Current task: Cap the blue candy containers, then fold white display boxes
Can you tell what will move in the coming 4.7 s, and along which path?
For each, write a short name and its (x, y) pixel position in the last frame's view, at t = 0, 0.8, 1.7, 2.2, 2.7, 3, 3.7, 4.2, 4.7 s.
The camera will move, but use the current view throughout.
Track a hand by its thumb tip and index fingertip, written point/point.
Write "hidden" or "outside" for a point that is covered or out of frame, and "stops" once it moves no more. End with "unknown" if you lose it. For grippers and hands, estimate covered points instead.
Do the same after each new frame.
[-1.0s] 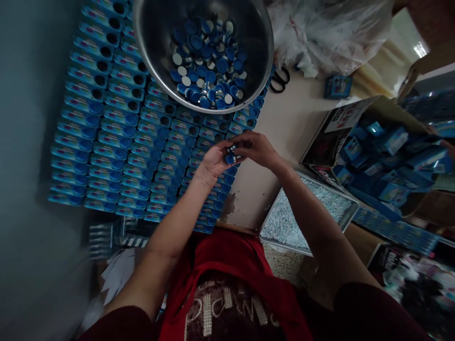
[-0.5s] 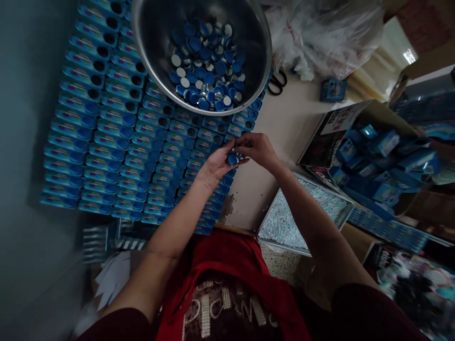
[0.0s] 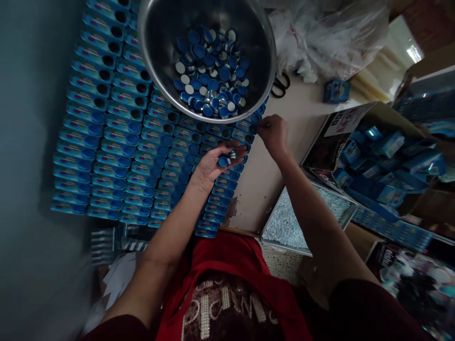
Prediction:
handful of blue caps: (226, 159) (232, 167) (228, 162) (221, 164) (209, 168) (207, 167) (219, 163) (233, 172) (220, 171)
left hand: (232, 150)/(238, 145) (239, 154)/(239, 148) (227, 148)/(233, 144) (224, 149)/(225, 148) (213, 151)/(214, 151) (212, 150)/(209, 155) (223, 140)/(227, 155) (242, 155)/(241, 166) (229, 157)/(231, 160)
right hand: (255, 128)/(257, 127) (236, 155)/(240, 160) (233, 167)/(241, 167) (244, 151)/(250, 152) (238, 146)/(234, 140) (235, 147)/(234, 142) (248, 126)/(253, 128) (246, 154)/(241, 151) (246, 142)/(249, 141)

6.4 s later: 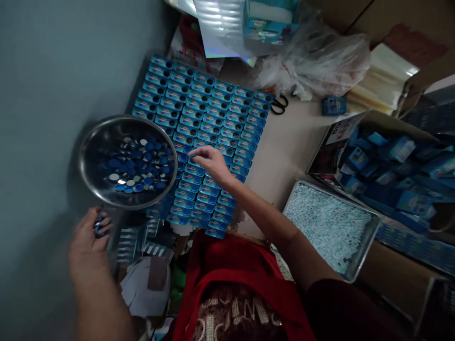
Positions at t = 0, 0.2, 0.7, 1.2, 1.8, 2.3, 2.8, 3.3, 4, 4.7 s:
handful of blue caps: (99, 225) (131, 245) (221, 171) (218, 150) (230, 150) (215, 151) (225, 158) (214, 157) (220, 160) (209, 164)
left hand: (111, 212)/(105, 220) (137, 232)/(134, 234) (229, 156)/(229, 162) (223, 133)/(220, 139) (234, 129)/(234, 138) (218, 137)/(223, 138) (227, 135)/(228, 140) (215, 149)/(218, 142) (225, 152)/(226, 149) (211, 158)/(210, 149)
right hand: (190, 159)/(186, 158) (252, 151)/(251, 148) (270, 117)/(271, 114) (245, 120)/(244, 116) (238, 131)/(233, 130) (241, 127)/(241, 122) (227, 144)/(224, 140) (237, 132)/(239, 129) (217, 153)/(217, 150) (236, 144)/(236, 137)

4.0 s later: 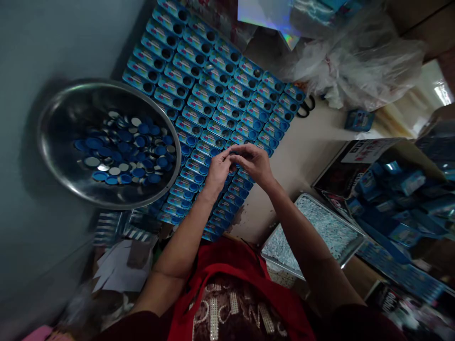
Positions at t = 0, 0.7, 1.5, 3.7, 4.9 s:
handful of blue caps: (232, 164) (218, 165) (214, 172) hidden hidden
left hand: (240, 155)/(241, 151) (221, 159)/(222, 147) (211, 152)/(218, 147) unknown
right hand: (231, 156)/(231, 152) (250, 143)/(252, 136) (246, 151)/(244, 148) (240, 107)/(237, 103) (239, 112)/(242, 108)

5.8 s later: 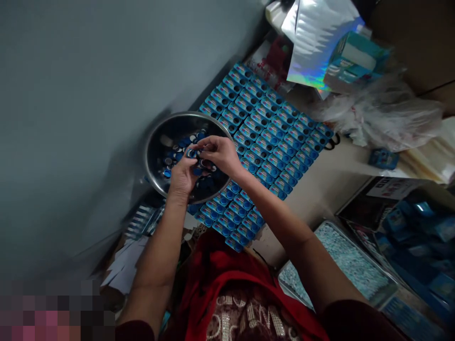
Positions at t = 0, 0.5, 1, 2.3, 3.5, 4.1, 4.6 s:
handful of blue caps: (194, 161) (197, 164) (236, 170) hidden (248, 182) (244, 168) (260, 163)
left hand: (202, 155)/(202, 148) (200, 145)/(201, 151) (253, 163)/(247, 165) unknown
right hand: (200, 155)/(196, 148) (203, 155)/(197, 153) (269, 147)/(265, 144) (268, 155)/(264, 153) (255, 174)/(255, 173) (260, 160)/(258, 155) (267, 151)/(265, 148)

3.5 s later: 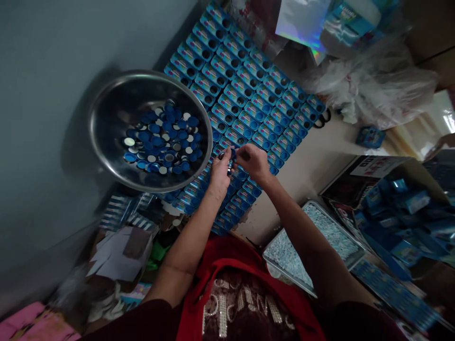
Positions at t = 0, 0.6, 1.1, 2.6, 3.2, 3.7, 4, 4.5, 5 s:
handful of blue caps: (229, 165) (225, 149) (241, 142) (232, 138) (230, 147) (232, 150) (230, 149) (232, 159) (227, 155)
left hand: (232, 142)/(233, 148) (230, 143)/(231, 140) (254, 123)/(254, 122) (228, 119)/(236, 122) (226, 130)/(234, 131) (224, 130)/(240, 132) (223, 131)/(235, 130) (230, 144)/(236, 141) (224, 141)/(231, 140)
right hand: (237, 155)/(237, 154) (243, 139)/(241, 133) (250, 126)/(248, 124) (240, 94)/(244, 96) (234, 137)/(227, 134) (238, 107)/(239, 105) (231, 98)/(239, 100) (236, 159)/(232, 158) (233, 114)/(231, 114)

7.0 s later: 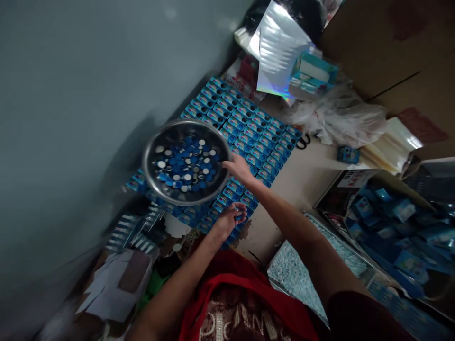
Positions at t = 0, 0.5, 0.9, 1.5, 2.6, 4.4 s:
steel bowl of blue caps: (187, 162) (283, 152) (284, 148) stops
handful of blue caps: (237, 213) (218, 175) (206, 155) (202, 127) (198, 133) (190, 138)
left hand: (244, 212)/(243, 208) (214, 167)/(214, 169) (209, 146)/(207, 143) (200, 118)/(203, 122) (197, 126)/(200, 127) (198, 137)/(195, 131)
right hand: (224, 164)/(222, 162) (305, 152)/(312, 146) (210, 156)/(201, 150) (226, 115)/(224, 114) (220, 124)/(219, 123) (214, 127)/(216, 116)

